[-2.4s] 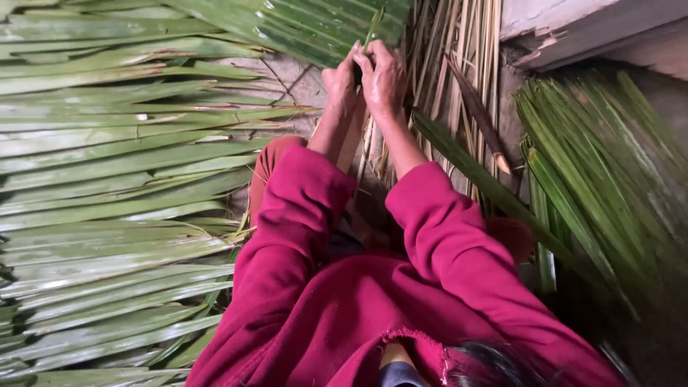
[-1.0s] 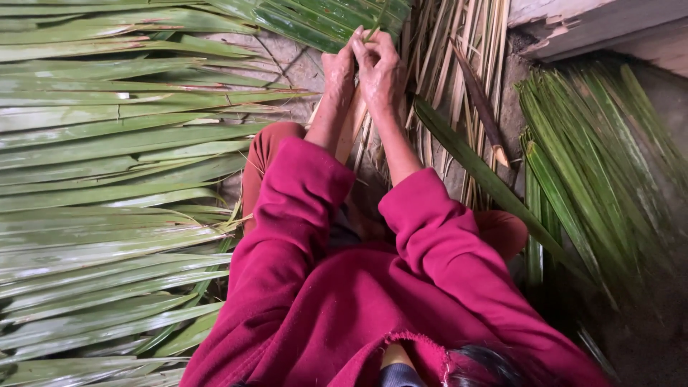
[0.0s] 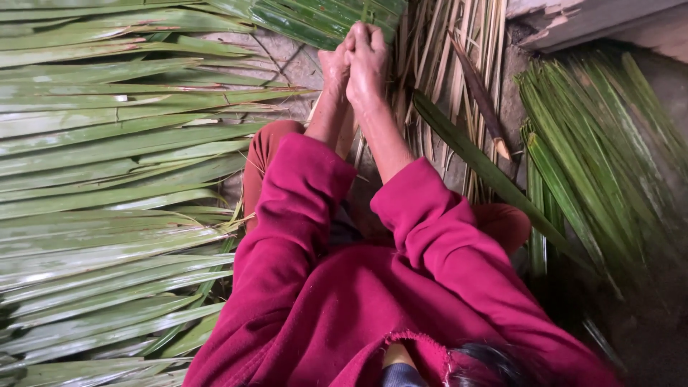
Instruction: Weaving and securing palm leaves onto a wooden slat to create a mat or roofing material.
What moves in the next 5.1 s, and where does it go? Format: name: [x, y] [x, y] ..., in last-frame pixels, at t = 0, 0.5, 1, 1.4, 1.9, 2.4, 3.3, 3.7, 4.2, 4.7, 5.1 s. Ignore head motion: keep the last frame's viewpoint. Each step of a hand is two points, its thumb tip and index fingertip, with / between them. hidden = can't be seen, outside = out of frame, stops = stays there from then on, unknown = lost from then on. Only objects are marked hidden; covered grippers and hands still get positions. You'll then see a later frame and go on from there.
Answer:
woven palm leaf panel on wooden slat: [328, 17] [329, 17] [335, 22] [351, 12] outside [331, 11] [316, 23] [312, 16] stops
long green palm leaf: [495, 178] [495, 178] [495, 178] [495, 178] [495, 178] [495, 178] [486, 182] [465, 148] [437, 173] [403, 171] [380, 169]
thin green stitching strip: [365, 17] [376, 16] [385, 18] [385, 18] [385, 18] hidden hidden hidden hidden hidden hidden
bunch of dry tan strips: [449, 75] [449, 75] [449, 75] [449, 75] [449, 75] [449, 75] [449, 75] [449, 75] [449, 75] [408, 51] [379, 65]
left hand: [357, 39]/[358, 52] [356, 24]/[356, 37] [335, 17]/[340, 24] outside/[329, 3] outside/[321, 1] [340, 100]/[337, 116] [326, 79]/[319, 86] [345, 82]/[331, 63] [379, 102]/[373, 91] [367, 125]/[359, 105] [337, 93]/[337, 74]
right hand: [370, 24]/[363, 18] [369, 27]/[363, 26] [413, 25]/[405, 43] [403, 28]/[396, 28] [387, 10]/[401, 14] [381, 96]/[419, 63] [416, 139]/[430, 110] [440, 107]/[443, 88] [402, 99]/[395, 84] [400, 113]/[414, 93] [407, 82]/[417, 56]

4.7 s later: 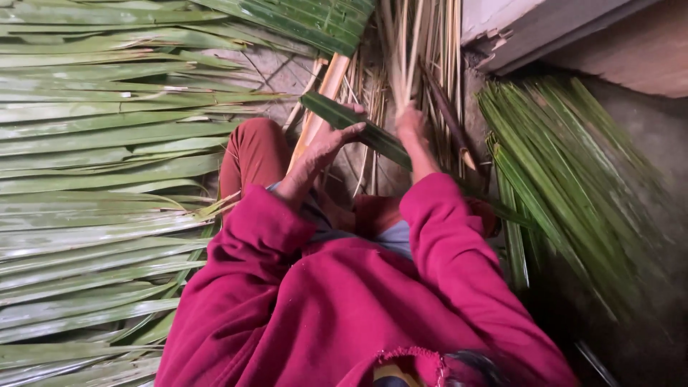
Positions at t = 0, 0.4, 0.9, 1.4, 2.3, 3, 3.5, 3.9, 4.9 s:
long green palm leaf: [403, 156] [377, 140] [317, 134] [314, 138] [329, 139] [341, 89] [333, 80] [317, 76] [338, 82]
long green palm leaf: hidden hidden [367, 72] [383, 101] [397, 109] [376, 73] [361, 66] [348, 60] [347, 65]
bunch of dry tan strips: [409, 59] [385, 48] stops
left hand: [368, 126]/[362, 107] [342, 92]/[342, 76] [336, 81]/[338, 68] [333, 76]/[339, 74] [323, 67]/[331, 66] [285, 38]/[289, 43] [285, 33]/[284, 40] [287, 32]/[282, 40] [336, 63]/[334, 67]
right hand: [399, 121]/[413, 103] [407, 87]/[417, 64] [377, 91]/[382, 66] [369, 99]/[364, 67] [370, 93]/[363, 61] [379, 79]/[383, 63] [367, 73]/[375, 87] [354, 61]/[369, 82] [344, 60]/[365, 78]

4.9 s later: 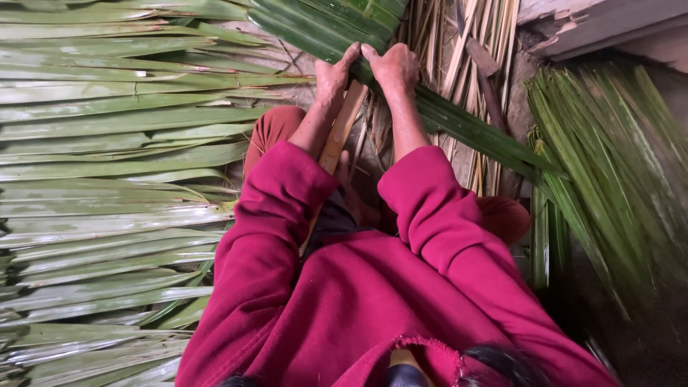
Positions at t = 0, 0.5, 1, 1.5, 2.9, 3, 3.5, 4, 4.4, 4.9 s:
long green palm leaf: [368, 73] [369, 72] [366, 64] [345, 57] [331, 57] [330, 58] [336, 60] [336, 62] [341, 51] [341, 48]
long green palm leaf: [368, 52] [367, 50] [363, 43] [350, 35] [336, 36] [336, 37] [340, 38] [338, 41] [344, 32] [347, 27]
left hand: [356, 49]/[354, 54] [359, 53]/[362, 56] [355, 56]/[342, 100] [327, 17]/[314, 17] [302, 25]/[302, 28] [300, 25]/[300, 26] [301, 24]/[300, 49] [301, 34]/[309, 40] [304, 16]/[303, 42] [309, 10]/[311, 17]
right hand: [365, 46]/[385, 67] [371, 46]/[390, 64] [375, 45]/[375, 44] [372, 51]/[371, 49] [387, 37]/[372, 43] [408, 45]/[371, 48] [393, 52]/[379, 39] [393, 48]/[391, 48] [398, 42]/[395, 42] [387, 27]/[387, 30]

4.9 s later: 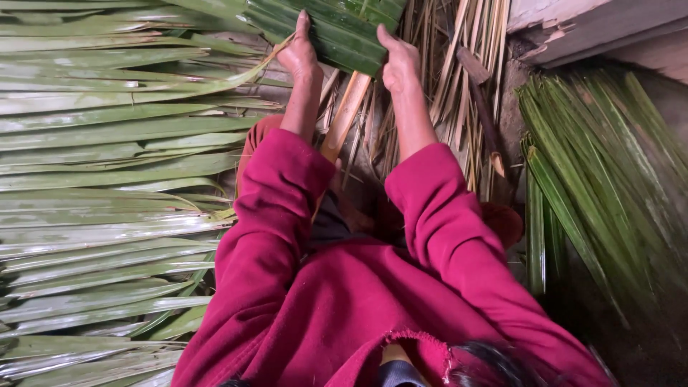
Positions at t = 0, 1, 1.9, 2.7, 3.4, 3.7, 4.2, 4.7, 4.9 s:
woven palm leaf panel on wooden slat: [360, 13] [343, 14] [335, 12] outside [323, 10] stops
long green palm leaf: [335, 52] [339, 49] [313, 44] [303, 32] [303, 39] stops
long green palm leaf: [341, 31] [343, 31] [321, 27] [311, 13] [309, 25] stops
thin green stitching strip: hidden hidden [366, 2] outside [361, 13] stops
left hand: [303, 14]/[306, 21] [303, 6]/[296, 25] [346, 33]/[347, 44] [347, 30]/[345, 42] [343, 28]/[344, 42] [345, 29]/[345, 44] [348, 34]/[348, 42] stops
right hand: [381, 30]/[381, 33] [364, 31]/[374, 29] [365, 29]/[366, 32] outside [377, 6]/[373, 1] [372, 9]/[373, 5] [374, 12]/[374, 5] [368, 18]/[370, 14] [369, 11]/[370, 7]

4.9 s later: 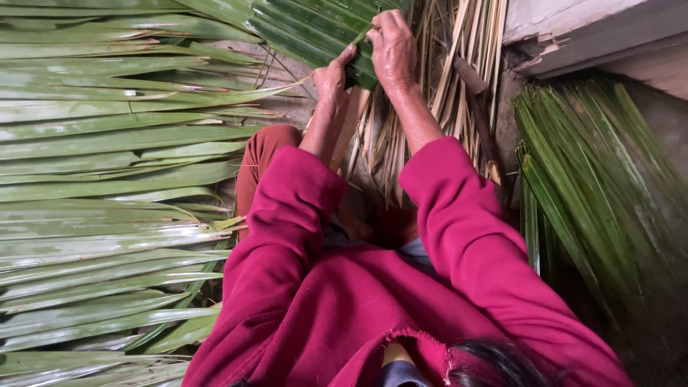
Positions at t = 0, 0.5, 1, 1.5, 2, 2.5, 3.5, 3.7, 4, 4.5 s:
woven palm leaf panel on wooden slat: [328, 28] [333, 24] [344, 8] [344, 11] [349, 9] [346, 12] [341, 15] [336, 6] [328, 3] [328, 4]
long green palm leaf: [307, 54] [311, 49] [315, 39] [316, 39] [314, 39] [310, 38] [315, 38] [311, 28] [304, 26] hidden
long green palm leaf: [316, 41] [319, 35] [323, 23] [324, 24] [323, 24] [319, 22] [322, 23] [318, 14] [311, 12] hidden
thin green stitching strip: [363, 32] [371, 16] [371, 16] [371, 16] hidden hidden hidden hidden hidden [353, 12]
left hand: [351, 49]/[350, 60] [358, 41]/[356, 50] [361, 32]/[360, 36] [358, 27]/[360, 36] [361, 25]/[360, 37] [359, 25]/[359, 37] [356, 26]/[355, 34] [352, 14]/[351, 19] [341, 14]/[343, 25] [351, 21]/[352, 37]
right hand: [374, 28]/[374, 24] [414, 33]/outside [382, 54]/[392, 36] [412, 96]/[406, 61] [401, 86]/[397, 63] [398, 82]/[397, 65] [386, 33]/[390, 23] [388, 20]/[389, 10] [378, 19]/[406, 2] [360, 29]/[360, 30]

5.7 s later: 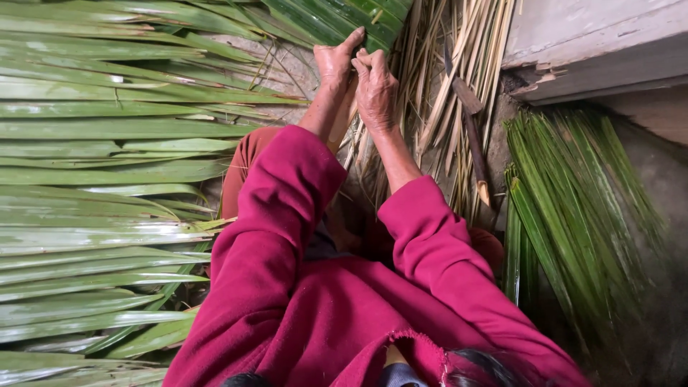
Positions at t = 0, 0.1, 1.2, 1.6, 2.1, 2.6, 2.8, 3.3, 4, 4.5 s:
thin green stitching strip: [362, 49] [362, 49] [376, 26] [371, 25] [369, 23] [363, 25] [372, 22] [370, 23] stops
right hand: [355, 65]/[363, 64] [355, 63]/[363, 64] [399, 10]/outside [383, 9]/[377, 6] [370, 15]/[365, 14] [364, 13]/[356, 18] [391, 22]/[387, 15] [365, 34]/[367, 40] [362, 35]/[368, 52] [359, 31]/[368, 52]

